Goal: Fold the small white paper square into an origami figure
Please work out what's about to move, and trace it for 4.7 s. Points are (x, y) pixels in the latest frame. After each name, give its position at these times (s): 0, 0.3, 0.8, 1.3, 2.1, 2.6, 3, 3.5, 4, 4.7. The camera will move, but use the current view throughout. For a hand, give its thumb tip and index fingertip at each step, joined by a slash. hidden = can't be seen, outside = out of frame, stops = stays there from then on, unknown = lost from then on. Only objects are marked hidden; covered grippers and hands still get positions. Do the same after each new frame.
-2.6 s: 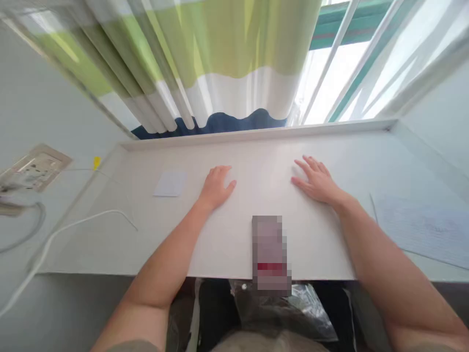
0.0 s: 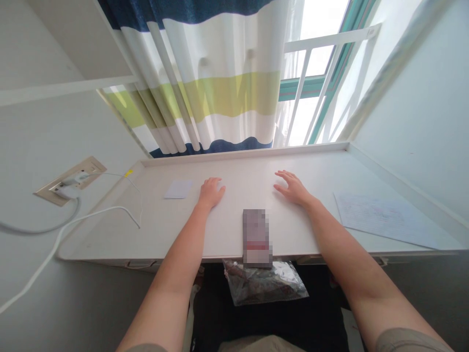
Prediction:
small white paper square: (178, 189) (178, 189) (183, 186) (215, 183) (256, 180) (256, 177) (258, 179) (255, 185) (256, 191) (255, 194)
left hand: (223, 187)/(223, 181) (203, 184)/(199, 177) (198, 179)/(202, 181) (205, 177)/(206, 179) (250, 173)/(246, 176) (251, 179)/(248, 180) (248, 177)/(248, 183) (244, 187)/(244, 188) (243, 188)/(246, 191) (244, 192)/(251, 194)
right hand: (275, 186)/(273, 175) (275, 185)/(272, 175) (274, 185)/(271, 176) (271, 186)/(268, 180) (261, 182)/(261, 175) (262, 177)/(265, 172) (265, 176)/(265, 179) (266, 184)/(265, 186) (266, 187)/(263, 190) (265, 193)/(261, 195)

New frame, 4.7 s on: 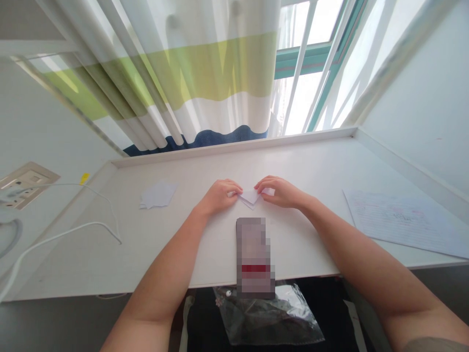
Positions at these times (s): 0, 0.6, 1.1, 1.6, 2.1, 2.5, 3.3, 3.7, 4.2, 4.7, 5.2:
left hand: (237, 196)/(245, 197) (239, 197)/(247, 200) (239, 199)/(246, 204) (250, 207)/(257, 189) (250, 207)/(255, 193) (249, 204)/(243, 196) (250, 201)/(248, 185) (249, 201)/(246, 178) (249, 201)/(246, 178) (251, 197)/(246, 182) (251, 198)/(250, 183)
right hand: (261, 195)/(256, 197) (260, 196)/(256, 201) (255, 204)/(259, 201) (255, 204)/(257, 200) (255, 207)/(259, 202) (254, 204)/(259, 198) (257, 198)/(262, 192) (256, 198)/(262, 192) (256, 199)/(261, 192) (254, 198)/(261, 193) (259, 188)/(261, 183)

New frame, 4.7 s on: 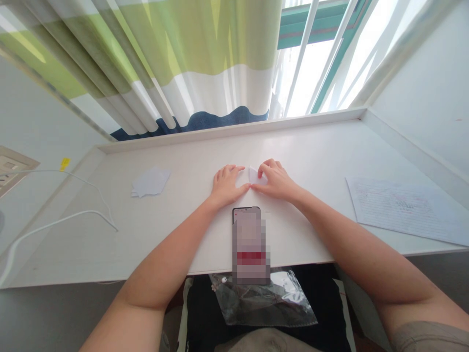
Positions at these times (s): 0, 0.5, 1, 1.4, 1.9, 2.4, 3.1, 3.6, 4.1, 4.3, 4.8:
small white paper square: (251, 177) (253, 179) (256, 180) (257, 180) (261, 182) (262, 180) (265, 182) (263, 182) (257, 180) (258, 179) (261, 179)
left hand: (248, 185)/(243, 169) (248, 185)/(247, 169) (250, 185)/(253, 183) (251, 185)/(254, 183) (247, 187)/(259, 190) (247, 188)/(261, 193) (246, 188)/(261, 193) (247, 188)/(260, 193) (248, 185)/(253, 177) (249, 185)/(256, 182) (248, 187)/(262, 190)
right hand: (252, 186)/(259, 180) (257, 175)/(259, 170) (252, 170)/(258, 167) (253, 170)/(259, 163) (256, 173)/(257, 166) (265, 191)/(255, 169) (271, 187)/(262, 169) (268, 189)/(260, 174) (258, 191)/(257, 171) (261, 188)/(258, 172) (262, 182)/(261, 173)

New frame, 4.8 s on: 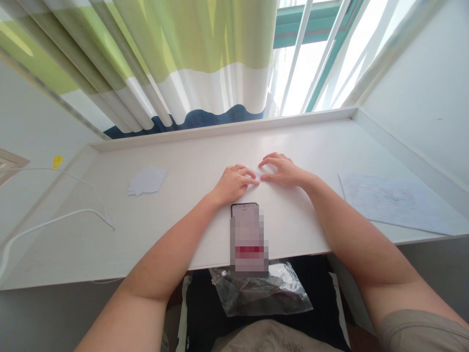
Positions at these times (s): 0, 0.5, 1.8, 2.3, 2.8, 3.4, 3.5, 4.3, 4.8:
small white paper square: (258, 176) (258, 175) (258, 175) (251, 169) (248, 171) (251, 169) (252, 173) (256, 174) (257, 174)
left hand: (246, 184)/(259, 186) (245, 184)/(258, 185) (246, 181)/(257, 183) (238, 181)/(249, 185) (240, 181)/(249, 186) (248, 168)/(243, 178) (251, 172)/(245, 181) (251, 174)/(248, 184) (254, 174)/(248, 184)
right hand: (259, 179)/(258, 170) (261, 169)/(262, 163) (264, 165)/(260, 169) (253, 173)/(251, 166) (249, 173)/(249, 169) (248, 164)/(250, 161) (249, 163)/(250, 164) (252, 155)/(259, 165) (258, 149)/(260, 161)

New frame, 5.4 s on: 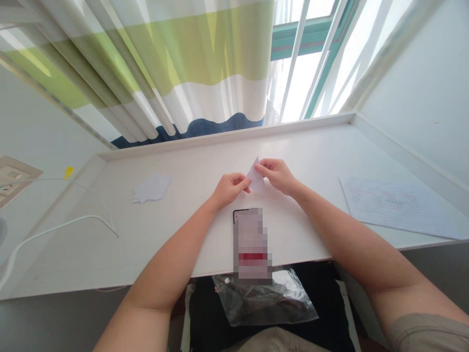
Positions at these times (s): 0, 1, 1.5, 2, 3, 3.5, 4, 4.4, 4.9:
small white paper square: (256, 177) (258, 184) (248, 169) (250, 173) (249, 181) (249, 181) (249, 177) (249, 174) (251, 171)
left hand: (254, 180)/(249, 186) (259, 181)/(254, 190) (250, 170)/(248, 180) (239, 175)/(241, 171) (241, 184)/(248, 186) (239, 186)/(246, 188) (246, 186)/(244, 183) (244, 184)/(245, 183) (244, 180)/(244, 186)
right hand: (253, 165)/(258, 175) (251, 162)/(256, 173) (247, 169)/(253, 176) (255, 174)/(259, 179) (252, 184)/(247, 179) (252, 183)/(247, 179) (252, 182)/(249, 166) (252, 178)/(252, 162) (248, 173)/(250, 171)

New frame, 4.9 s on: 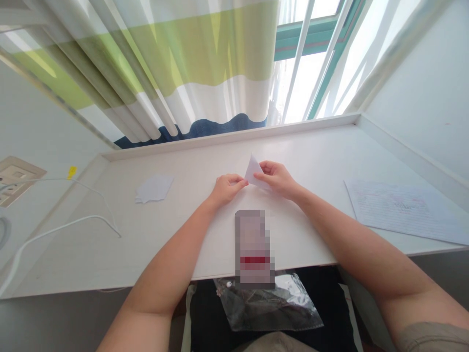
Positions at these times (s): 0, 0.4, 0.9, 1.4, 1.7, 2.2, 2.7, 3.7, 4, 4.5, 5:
small white paper square: (254, 172) (254, 173) (258, 184) (260, 185) (260, 185) (260, 186) (260, 185) (259, 187) (260, 188) (258, 190) (255, 188)
left hand: (247, 181)/(246, 187) (252, 178)/(248, 185) (255, 183)/(248, 189) (254, 186)/(249, 192) (254, 186)/(249, 192) (255, 187)/(249, 193) (255, 186)/(250, 191) (252, 184)/(251, 183) (250, 185)/(254, 180) (250, 186)/(255, 183) (247, 184)/(254, 185)
right hand: (251, 175)/(253, 172) (251, 172)/(254, 177) (252, 168)/(260, 177) (254, 166)/(259, 175) (257, 164)/(259, 171) (257, 164)/(257, 170) (259, 162)/(262, 168) (256, 166)/(260, 174) (258, 169)/(256, 168) (258, 193)/(250, 177) (257, 188)/(246, 177)

